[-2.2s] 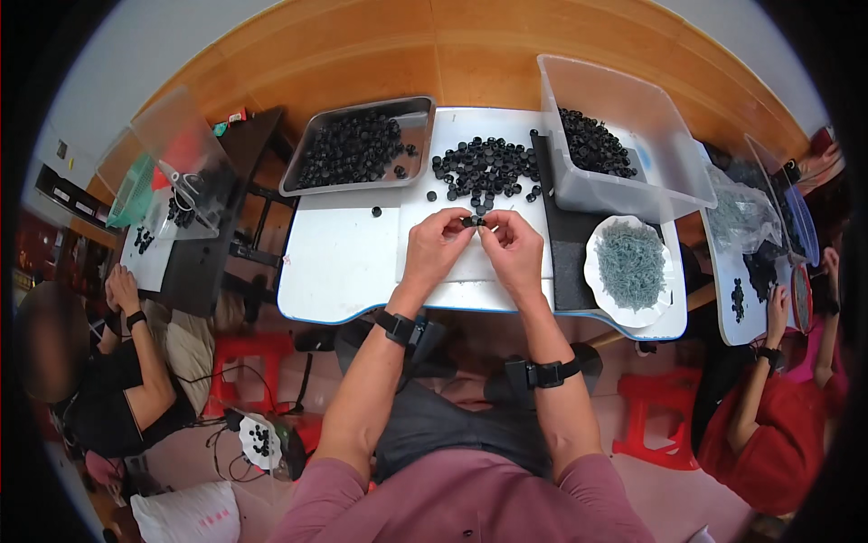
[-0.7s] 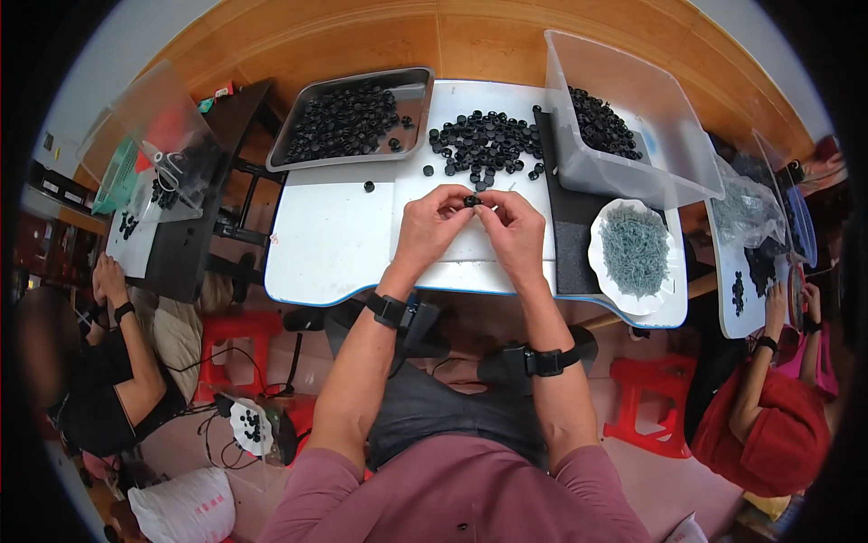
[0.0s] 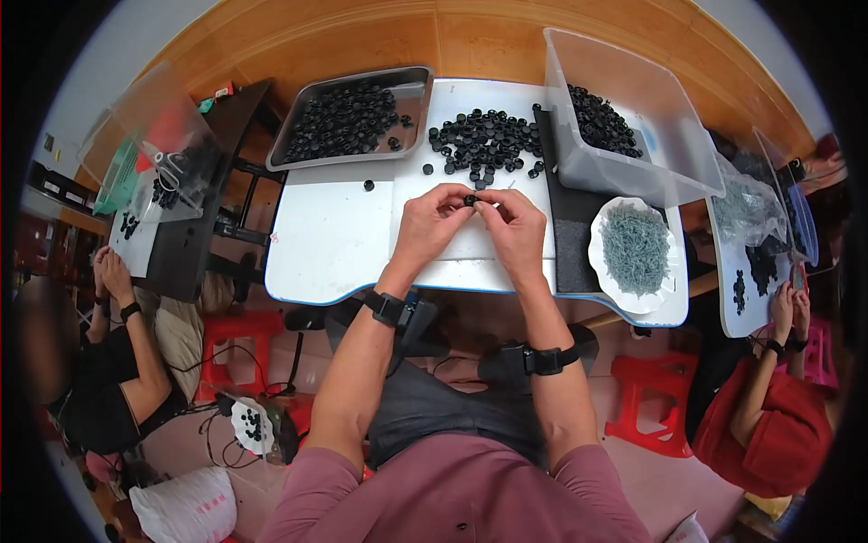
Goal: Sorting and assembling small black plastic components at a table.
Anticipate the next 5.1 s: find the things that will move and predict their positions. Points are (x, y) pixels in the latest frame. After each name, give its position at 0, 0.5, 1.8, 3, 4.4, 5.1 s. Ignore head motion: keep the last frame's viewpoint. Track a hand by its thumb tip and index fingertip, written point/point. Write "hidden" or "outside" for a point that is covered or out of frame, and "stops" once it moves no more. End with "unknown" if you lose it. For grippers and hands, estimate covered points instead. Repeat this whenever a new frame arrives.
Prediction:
black round plastic cap: (469, 200) (469, 199) (470, 203) (472, 203) (467, 203) (449, 159)
left hand: (471, 210)/(469, 194) (470, 209)/(469, 194) (470, 211)/(469, 195) (468, 209)/(472, 198) (472, 214)/(470, 201) (446, 166)/(449, 150)
right hand: (480, 204)/(481, 195) (481, 205)/(481, 195) (484, 205)/(479, 195) (480, 208)/(475, 193) (494, 202)/(492, 196) (521, 189)/(522, 183)

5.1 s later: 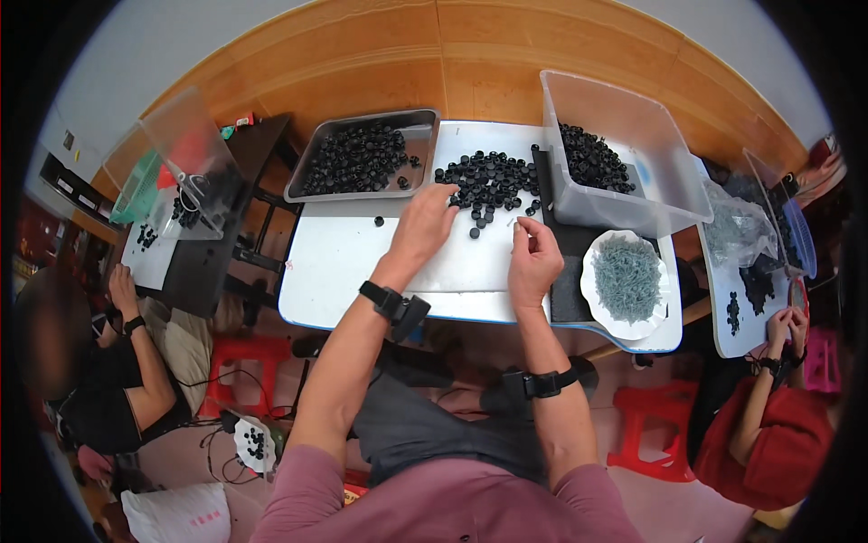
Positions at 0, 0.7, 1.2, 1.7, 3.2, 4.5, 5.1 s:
left hand: (451, 205)/(454, 189) (456, 200)/(451, 197) (451, 204)/(452, 200) (474, 241)/(471, 222) (476, 247)/(473, 225) (472, 243)/(472, 236) (479, 247)/(474, 229)
right hand: (519, 226)/(520, 221) (521, 227)/(521, 220) (515, 226)/(513, 215) (509, 219)/(506, 213) (482, 240)/(480, 233) (484, 242)/(482, 232) (495, 235)/(496, 228)

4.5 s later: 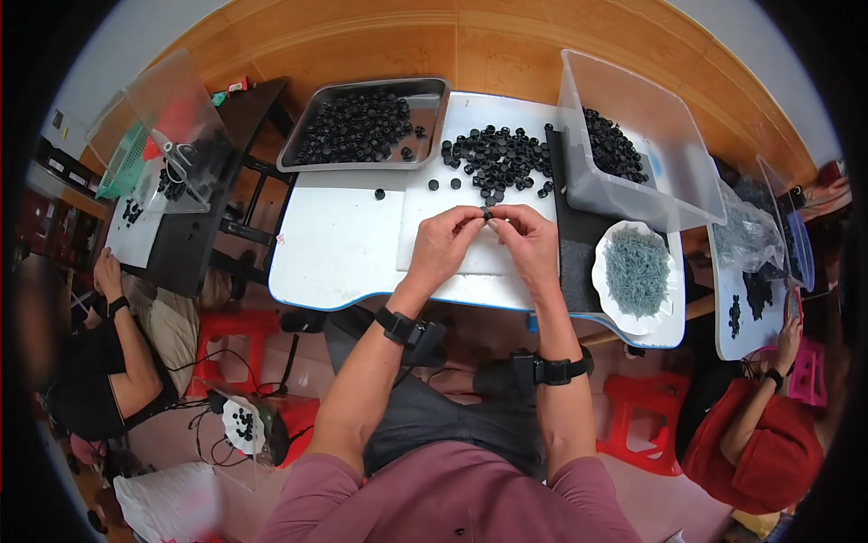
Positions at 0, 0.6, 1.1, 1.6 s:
small black plastic insert: (491, 217) (505, 210) (506, 205) (500, 210)
right hand: (492, 222)/(491, 211) (504, 216)/(505, 208) (507, 212)/(509, 204) (499, 217)/(501, 208)

